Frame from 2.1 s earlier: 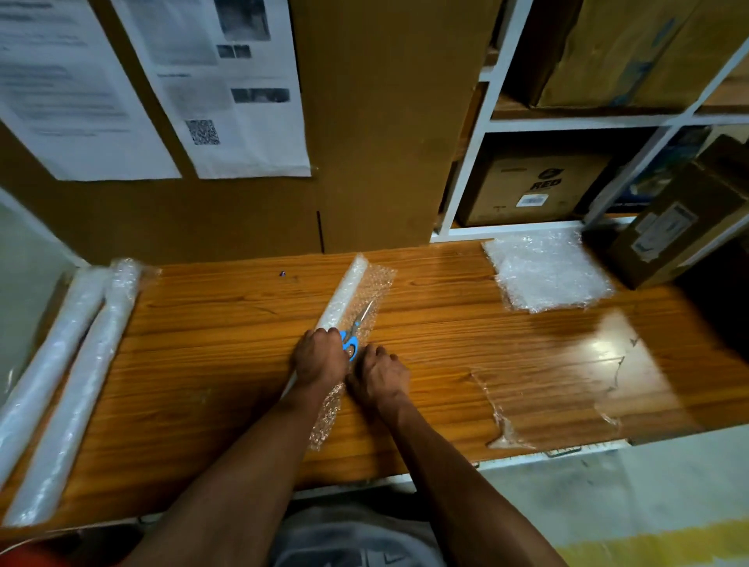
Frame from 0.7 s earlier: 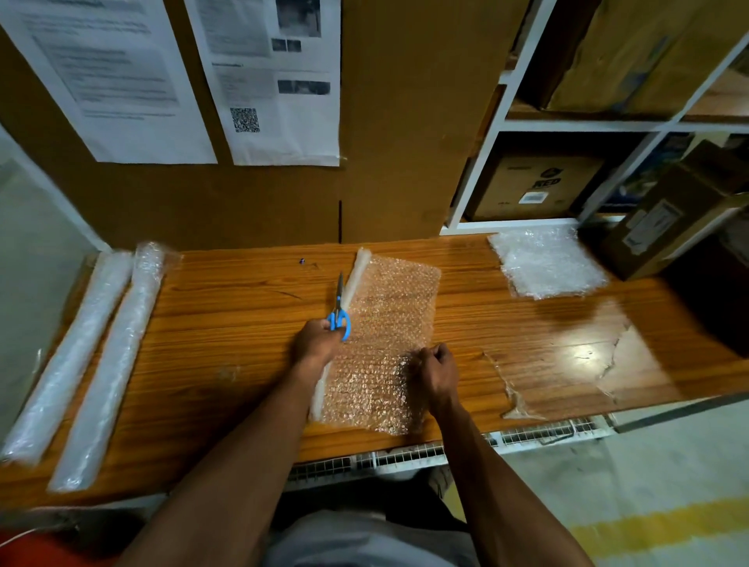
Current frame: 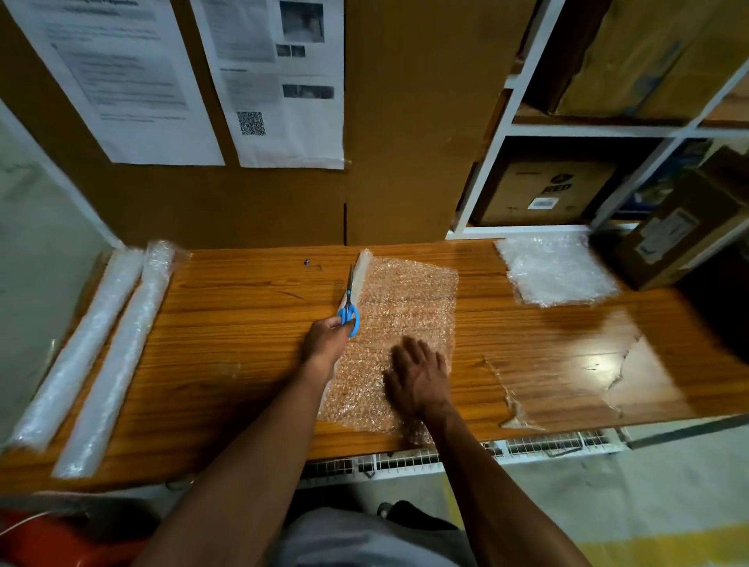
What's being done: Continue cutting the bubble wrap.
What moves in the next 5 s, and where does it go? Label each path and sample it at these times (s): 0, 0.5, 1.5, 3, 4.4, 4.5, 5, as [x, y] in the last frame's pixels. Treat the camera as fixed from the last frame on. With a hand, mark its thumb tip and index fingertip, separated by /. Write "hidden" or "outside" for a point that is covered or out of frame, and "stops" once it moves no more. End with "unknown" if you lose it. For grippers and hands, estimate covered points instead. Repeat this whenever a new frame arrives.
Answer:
blue-handled scissors: [349, 307] [388, 342] [326, 436] [324, 462] [341, 441] stops
left hand: [352, 323]/[353, 322] [396, 370]/[392, 362] [333, 457]/[336, 461] [331, 466]/[332, 481] [347, 451]/[347, 460] [343, 456]/[345, 462] [354, 447]/[348, 458]
right hand: [388, 366]/[398, 339] [391, 333]/[386, 328] [373, 427]/[370, 415] [362, 412]/[374, 404] [363, 422]/[384, 380] [363, 422]/[386, 381] [368, 406]/[382, 377]

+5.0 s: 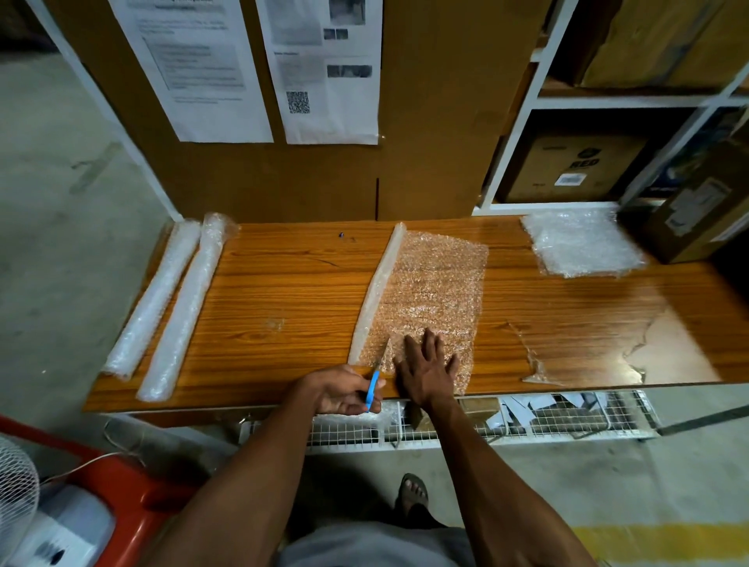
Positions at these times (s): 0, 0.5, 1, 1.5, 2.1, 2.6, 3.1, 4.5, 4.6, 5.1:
blue-handled scissors: [376, 375] [382, 366] [384, 361] [391, 356] [392, 346] [392, 343] [398, 340] [417, 321] stops
left hand: [386, 383]/[380, 396] [391, 374]/[385, 387] [385, 375]/[388, 380] [399, 365]/[395, 374] [393, 360]/[396, 364] [393, 356]/[395, 359] [406, 344]/[398, 360] [428, 322]/[421, 344] [427, 327]/[422, 341] [424, 322]/[420, 335]
right hand: [398, 355]/[411, 333] [395, 366]/[408, 326] [395, 370]/[410, 329] [395, 373]/[413, 327] [397, 373]/[414, 325] [399, 373]/[417, 325] [409, 347]/[425, 317] [429, 341]/[441, 309] [429, 343]/[441, 310] [430, 330]/[441, 304]

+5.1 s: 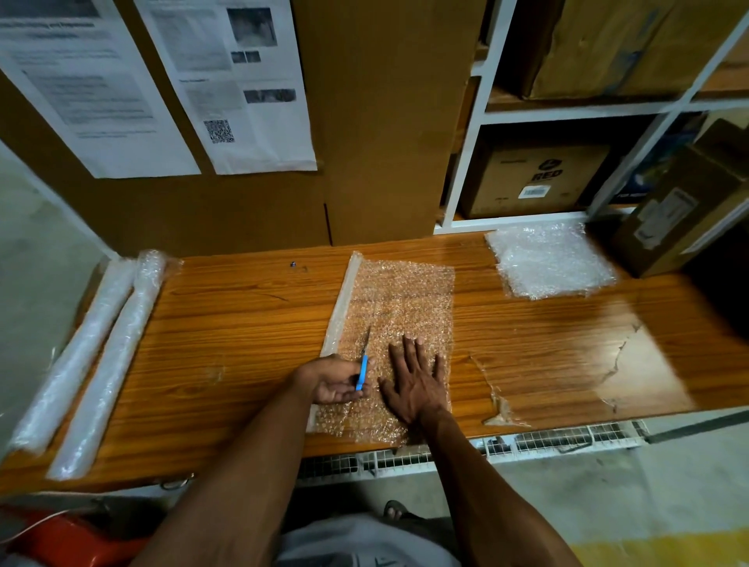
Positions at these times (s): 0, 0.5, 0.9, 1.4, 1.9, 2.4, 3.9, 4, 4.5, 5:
blue-handled scissors: [365, 358] [367, 353] [367, 350] [372, 342] [372, 340] [376, 330] [383, 315] [384, 315] [385, 306] [389, 305]
left hand: [374, 365]/[372, 379] [370, 364]/[375, 368] [371, 362]/[375, 370] [378, 347]/[379, 355] [377, 351]/[377, 359] [386, 332]/[382, 352] [385, 324]/[388, 333] [387, 323]/[388, 335] [393, 313]/[391, 324] [395, 311]/[392, 326]
right hand: [381, 374]/[396, 341] [381, 376]/[395, 343] [384, 364]/[395, 335] [384, 371]/[396, 338] [385, 358]/[401, 330] [384, 356]/[399, 329] [385, 354]/[409, 326] stops

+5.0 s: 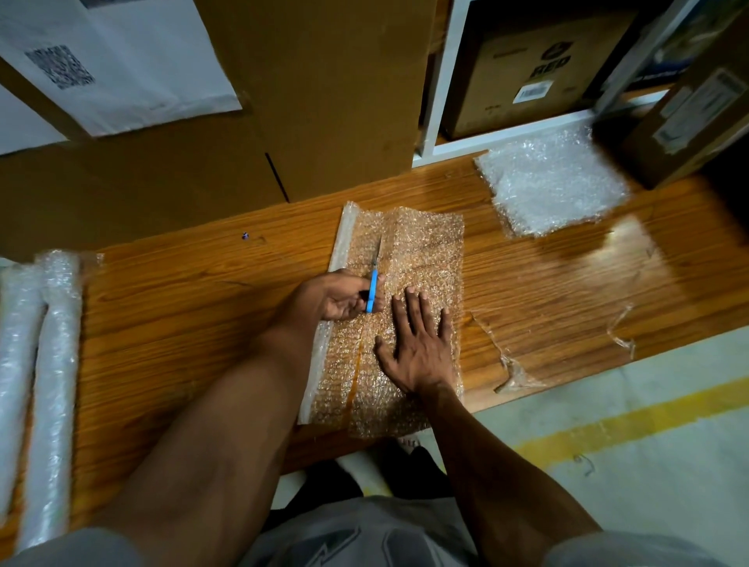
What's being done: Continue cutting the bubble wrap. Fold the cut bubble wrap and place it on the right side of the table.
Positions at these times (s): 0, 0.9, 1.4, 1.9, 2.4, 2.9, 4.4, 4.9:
blue-handled scissors: [374, 276] [378, 264] [376, 253] [381, 246] [377, 227] [336, 238] [280, 317] [280, 317]
left hand: [382, 283]/[381, 301] [388, 265]/[387, 286] [385, 261]/[385, 269] [389, 251]/[389, 270] [388, 232]/[387, 243] [330, 252]/[336, 257] [370, 314]/[377, 307] [377, 313]/[386, 310]
right hand: [380, 336]/[401, 297] [381, 335]/[402, 296] [381, 335]/[403, 296] [380, 334]/[402, 294] [381, 333]/[403, 294] [381, 336]/[403, 297] [435, 342]/[442, 298] [456, 330]/[449, 303]

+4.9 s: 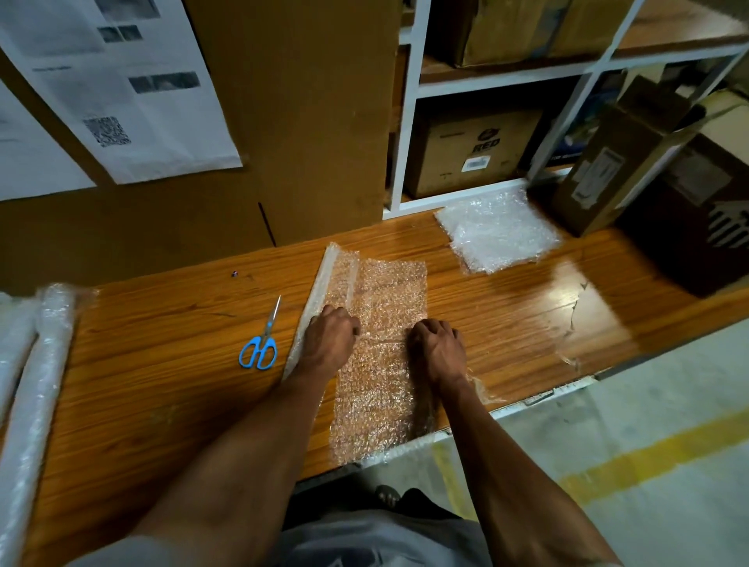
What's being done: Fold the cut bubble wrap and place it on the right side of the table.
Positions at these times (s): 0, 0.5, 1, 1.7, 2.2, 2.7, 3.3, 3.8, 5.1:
bubble wrap sheet: [383, 348] [386, 356] [383, 366] [374, 342] [462, 306] [518, 275] [521, 218] [522, 217] [502, 228]
left hand: [351, 336]/[359, 333] [354, 347]/[357, 345] [352, 350]/[360, 346] [373, 292]/[370, 275] [446, 236]/[440, 246] [489, 220]/[484, 222] [492, 172]/[492, 188] [498, 177]/[492, 180] [474, 198]/[467, 200]
right hand: [422, 351]/[416, 327] [415, 352]/[414, 337] [419, 349]/[419, 343] [449, 312]/[444, 320] [515, 250]/[507, 256] [554, 231]/[550, 239] [551, 189]/[546, 197] [557, 171]/[549, 181] [519, 192]/[522, 193]

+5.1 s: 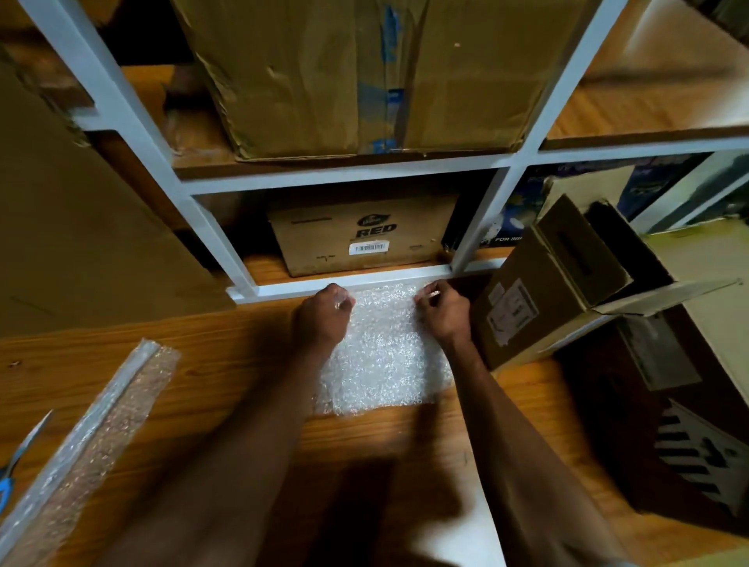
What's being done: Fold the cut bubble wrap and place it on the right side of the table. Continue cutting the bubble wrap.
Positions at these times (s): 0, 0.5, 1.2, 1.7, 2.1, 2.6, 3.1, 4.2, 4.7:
left hand: [352, 298]/[346, 299] [352, 299]/[344, 284] [378, 336]/[365, 303] [354, 327]/[323, 301] [350, 331]/[321, 304] [353, 329]/[328, 309] [349, 320]/[330, 314] [307, 381]/[310, 371] [172, 434]/[180, 424]
right hand: [420, 297]/[424, 297] [422, 294]/[426, 287] [389, 327]/[408, 296] [401, 318]/[428, 294] [406, 320]/[433, 296] [419, 314]/[444, 293] [417, 312]/[443, 298] [361, 392]/[361, 369] [222, 457]/[222, 442]

